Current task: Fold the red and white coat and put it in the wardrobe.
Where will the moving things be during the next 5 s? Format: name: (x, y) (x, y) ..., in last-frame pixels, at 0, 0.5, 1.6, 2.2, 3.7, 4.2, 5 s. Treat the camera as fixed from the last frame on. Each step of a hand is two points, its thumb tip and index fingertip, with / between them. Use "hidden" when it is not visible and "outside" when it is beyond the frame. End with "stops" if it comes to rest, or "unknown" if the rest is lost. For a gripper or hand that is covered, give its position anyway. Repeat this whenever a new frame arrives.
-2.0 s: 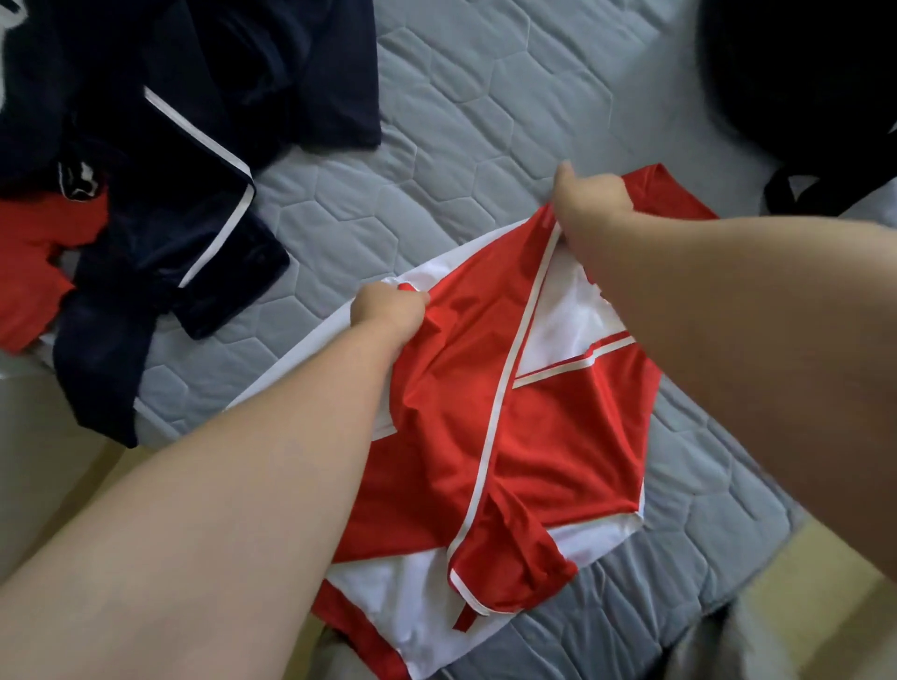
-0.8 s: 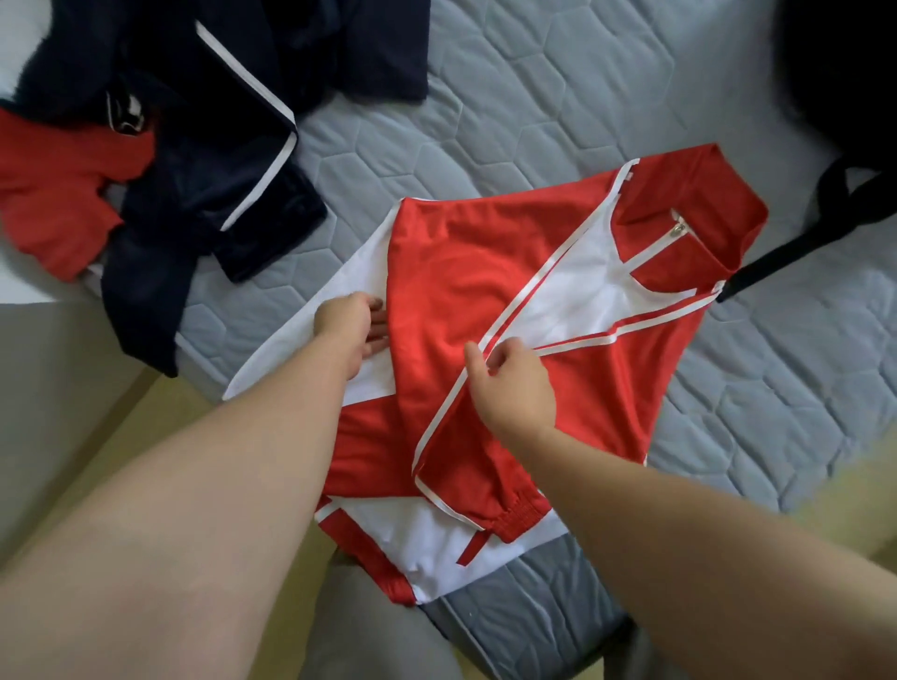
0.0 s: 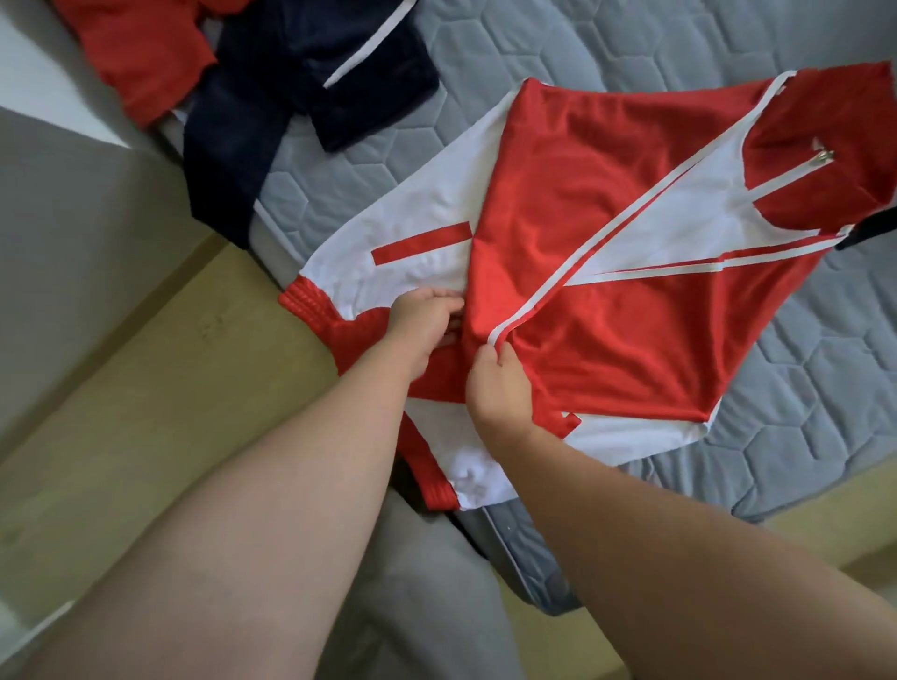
red and white coat: (568, 287) (568, 293) (559, 288) (556, 289) (626, 290) (675, 280) (506, 320)
left hand: (461, 307)/(468, 300) (445, 363)/(435, 369) (403, 431)/(392, 427) (383, 352)/(375, 346) (786, 73)/(772, 69) (845, 32)/(878, 19) (380, 338)/(404, 298)
right hand: (489, 352)/(474, 354) (489, 395)/(479, 399) (495, 396)/(515, 391) (436, 434)/(412, 411) (847, 192)/(830, 209) outside/(896, 175) (410, 410)/(422, 400)

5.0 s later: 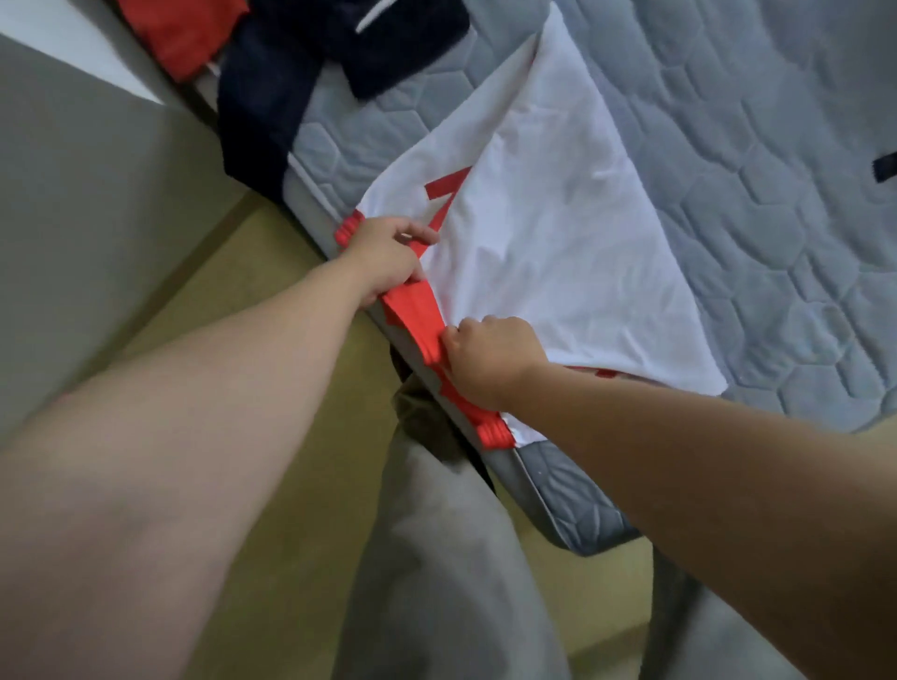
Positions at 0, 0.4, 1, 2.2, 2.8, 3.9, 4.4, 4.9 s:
red and white coat: (540, 259) (524, 253) (540, 261) (555, 263) (541, 264) (608, 355) (591, 369) (578, 357)
left hand: (415, 281)/(438, 242) (411, 283)/(434, 271) (425, 290)/(445, 280) (552, 208)/(558, 173) (371, 216)/(351, 196) (447, 394)/(452, 375) (499, 473)/(513, 455) (518, 457)/(521, 435)
right hand: (446, 349)/(456, 342) (478, 347)/(471, 335) (495, 359)/(484, 343) (671, 256)/(685, 244) (546, 48)/(553, 57) (727, 253)/(687, 235) (728, 396)/(705, 382) (713, 396)/(683, 364)

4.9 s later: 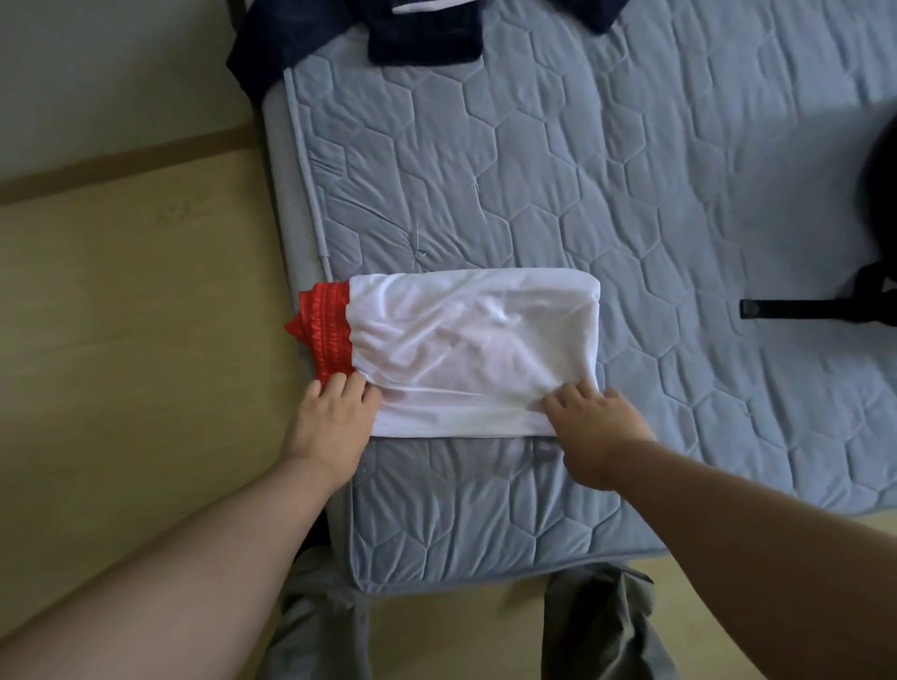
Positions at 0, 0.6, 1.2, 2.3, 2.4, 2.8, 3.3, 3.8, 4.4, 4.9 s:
red and white coat: (455, 353) (455, 346) (467, 340) (525, 339) (511, 348) (467, 330) (444, 350) (446, 357) (452, 356) (446, 327)
left hand: (350, 430)/(365, 410) (435, 327)/(418, 275) (460, 320)/(438, 263) (510, 317)/(516, 291) (505, 324)/(512, 309) (464, 367)/(485, 373) (339, 288)/(349, 321) (406, 283)/(366, 299) (398, 277)/(388, 329) (330, 312)/(395, 321)
right hand: (564, 446)/(548, 408) (492, 306)/(510, 263) (555, 286)/(598, 265) (571, 315)/(595, 319) (541, 328)/(559, 313) (449, 341)/(476, 275) (385, 375)/(412, 305) (443, 425)/(425, 465) (450, 396)/(445, 398) (481, 342)/(492, 332)

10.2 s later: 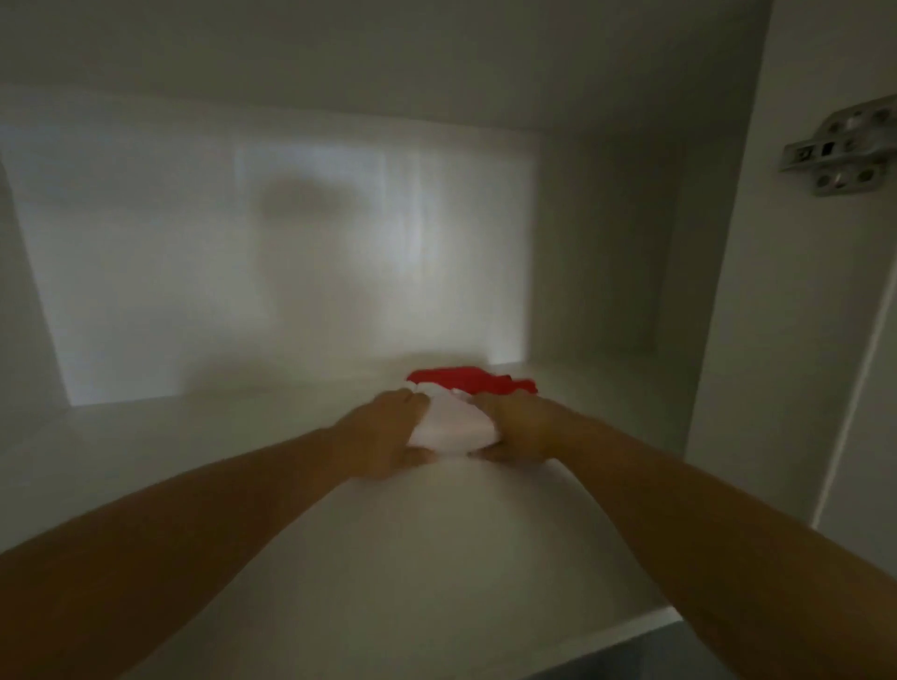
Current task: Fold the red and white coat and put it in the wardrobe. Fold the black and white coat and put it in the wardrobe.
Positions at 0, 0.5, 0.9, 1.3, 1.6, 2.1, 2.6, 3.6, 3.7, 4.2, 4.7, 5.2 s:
red and white coat: (460, 411) (461, 399) (455, 377) (454, 375) (449, 383) (449, 383) hidden hidden hidden hidden hidden hidden
left hand: (434, 459)/(422, 392) (434, 424)/(433, 381) (432, 401)/(427, 364) (428, 400)/(424, 359) (420, 413)/(414, 421) (571, 604)/(570, 642) unknown
right hand: (474, 448)/(461, 399) (473, 416)/(477, 394) (481, 395)/(480, 391) (482, 415)/(480, 399) (498, 401)/(507, 399) (639, 584)/(640, 605) unknown

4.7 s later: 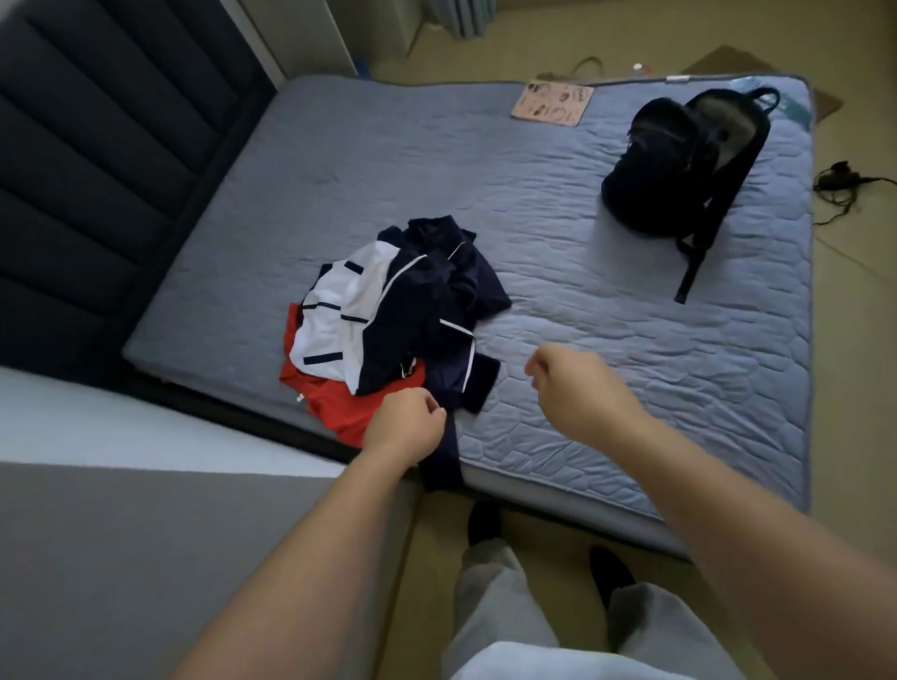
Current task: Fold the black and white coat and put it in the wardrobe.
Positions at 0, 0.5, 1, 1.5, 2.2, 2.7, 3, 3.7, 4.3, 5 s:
black and white coat: (364, 315) (364, 315) (369, 308) (365, 300) (483, 348) (657, 365) (629, 312) (718, 297) (758, 286) (677, 289)
left hand: (436, 408)/(437, 415) (391, 377)/(389, 372) (389, 385)/(392, 373) (387, 332)/(376, 324) (423, 226)/(483, 188) (606, 19)/outside outside (671, 116)/(666, 20) (758, 338)/(726, 213) outside
right hand: (544, 371)/(529, 371) (456, 367)/(450, 358) (456, 367)/(460, 367) (443, 372)/(453, 371) (507, 379)/(543, 291) (731, 218)/(739, 279) (896, 129)/(836, 181) outside outside outside

